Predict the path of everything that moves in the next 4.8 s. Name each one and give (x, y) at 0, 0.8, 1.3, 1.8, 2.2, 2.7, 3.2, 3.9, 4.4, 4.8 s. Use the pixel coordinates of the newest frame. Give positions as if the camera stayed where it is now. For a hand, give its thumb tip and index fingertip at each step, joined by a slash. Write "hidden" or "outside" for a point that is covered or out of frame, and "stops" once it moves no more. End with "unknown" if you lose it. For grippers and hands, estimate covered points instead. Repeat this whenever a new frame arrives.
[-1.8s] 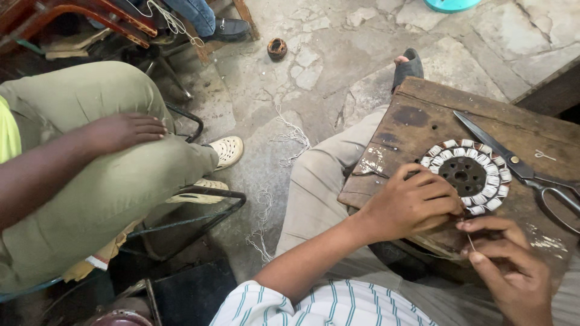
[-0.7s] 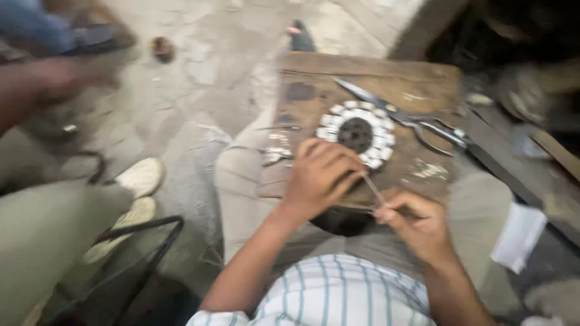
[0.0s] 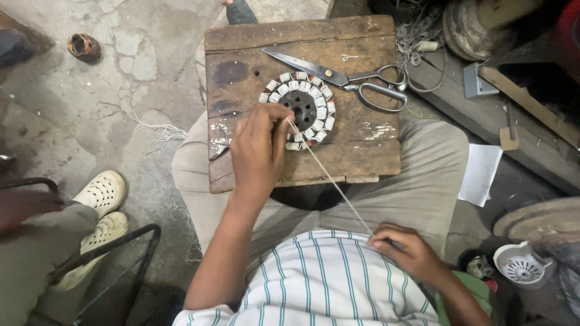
white string: (328, 176) (366, 171) (350, 156) (336, 96) (332, 98) (340, 100) (351, 125) (271, 69) (265, 69) (252, 73)
left hand: (290, 119)/(284, 118) (294, 107)/(284, 108) (275, 100)/(267, 101) (260, 80)/(257, 82) (257, 83)/(255, 84) (258, 81)/(256, 83) (260, 80)/(257, 80) (224, 68)/(227, 70) (221, 72)/(226, 72) (222, 72)/(227, 73)
right hand: (374, 247)/(369, 245) (465, 257)/(458, 249) (471, 240)/(466, 234) (472, 150)/(472, 145) (401, 142)/(410, 121) (405, 151)/(405, 142) (478, 185)/(483, 180) (440, 133)/(438, 126) (433, 116)/(440, 116) (376, 103)/(376, 99)

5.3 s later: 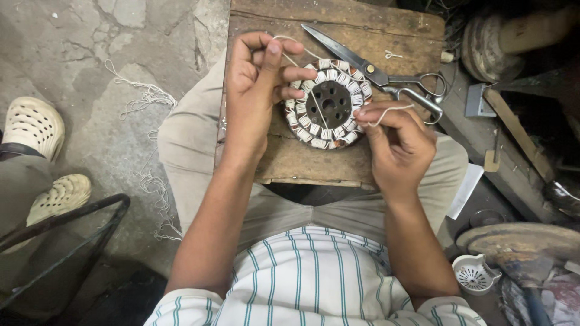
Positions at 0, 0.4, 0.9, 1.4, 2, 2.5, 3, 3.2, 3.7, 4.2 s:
white string: (306, 52) (311, 52) (312, 55) (309, 56) (307, 56) (311, 57) (338, 170) (335, 159) (337, 145) (336, 167)
left hand: (273, 43)/(275, 42) (279, 44)/(282, 43) (279, 46)/(280, 46) (277, 47)/(278, 46) (274, 46)/(276, 47) (274, 45)/(275, 47) (280, 50)/(280, 49) (289, 53)/(288, 51) (306, 63)/(303, 55) (325, 78)/(323, 75)
right hand: (364, 115)/(365, 114) (353, 118)/(353, 121) (351, 120)/(347, 120) (341, 119)/(335, 112) (375, 121)/(376, 122) (339, 165)/(340, 153) (321, 233)/(320, 232) (314, 228)/(311, 222) (333, 175)/(348, 169) (338, 228)/(347, 234)

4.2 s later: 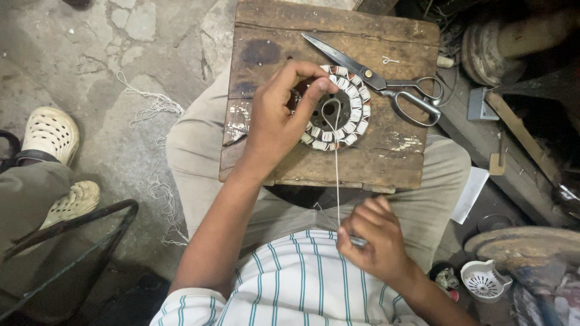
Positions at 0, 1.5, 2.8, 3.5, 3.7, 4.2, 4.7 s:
white string: (336, 168) (335, 171) (337, 171) (346, 177) (339, 179) (336, 172) (336, 158)
left hand: (323, 81)/(321, 79) (339, 149)/(346, 125) (329, 157)/(347, 125) (344, 153)/(336, 146) (341, 139)/(332, 133) (334, 113)/(329, 109) (341, 80)/(337, 77)
right hand: (339, 227)/(349, 233) (332, 182)/(344, 189) (338, 187)/(352, 196) (346, 215)/(347, 211) (335, 229)/(334, 224) (352, 235)/(347, 227) (348, 235)/(346, 229)

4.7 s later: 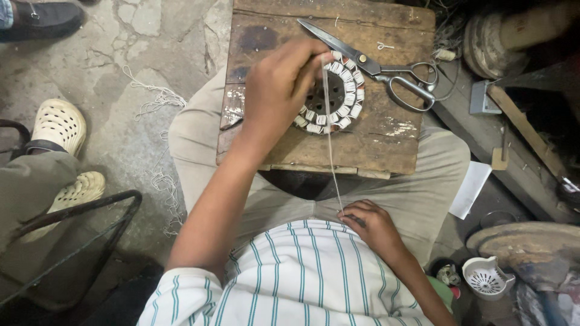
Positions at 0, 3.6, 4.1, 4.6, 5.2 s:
white string: (329, 140) (286, 52) (289, 54) (320, 105) (336, 147)
right hand: (343, 222)/(342, 215) (321, 110)/(313, 98) (332, 145)/(325, 137) (348, 204)/(348, 204) (326, 211)/(327, 203)

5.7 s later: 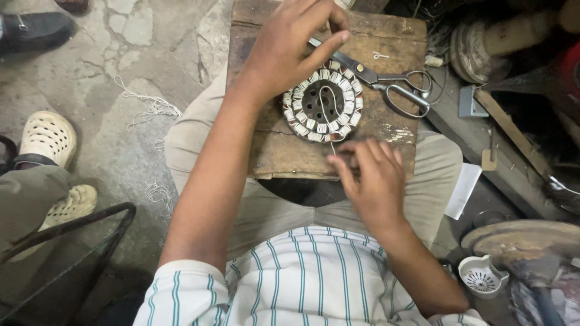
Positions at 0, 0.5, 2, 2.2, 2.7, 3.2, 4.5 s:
white string: (330, 136) (332, 170) (336, 154) (337, 153) (338, 173) (339, 152) (291, 55)
left hand: (346, 37)/(337, 28) (352, 53)/(340, 44) (333, 143)/(329, 131) (328, 151)/(331, 134) (338, 131)/(326, 125) (336, 72)/(325, 66) outside/(223, 7)
right hand: (333, 165)/(346, 156) (330, 214)/(337, 209) (337, 168)/(347, 174) (341, 170)/(351, 177) (338, 225)/(338, 222) (350, 234)/(347, 226) (346, 102)/(348, 93)

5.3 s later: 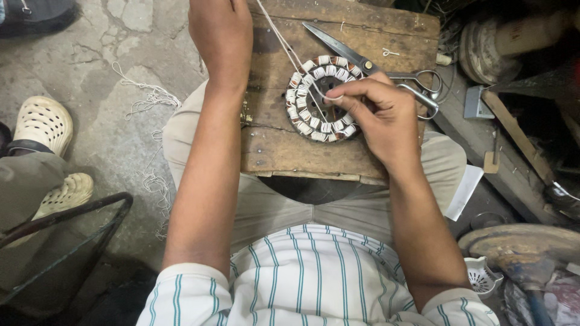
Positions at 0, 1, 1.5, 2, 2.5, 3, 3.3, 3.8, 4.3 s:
white string: (292, 56) (290, 58) (294, 63) (334, 136) (336, 150) (337, 158) (337, 167) (336, 180) (352, 188)
left hand: outside outside outside (309, 18)/(302, 9) (339, 42)/(331, 31) (343, 105)/(332, 95) (327, 140)/(332, 123) (332, 158)/(341, 147) (344, 142)/(336, 135)
right hand: (335, 101)/(332, 91) (346, 135)/(338, 114) (341, 155)/(340, 152) (351, 220)/(347, 216) (339, 215)/(343, 208) (340, 202)/(349, 209) (341, 202)/(350, 207) (335, 227)/(341, 225) (356, 252)/(358, 249)

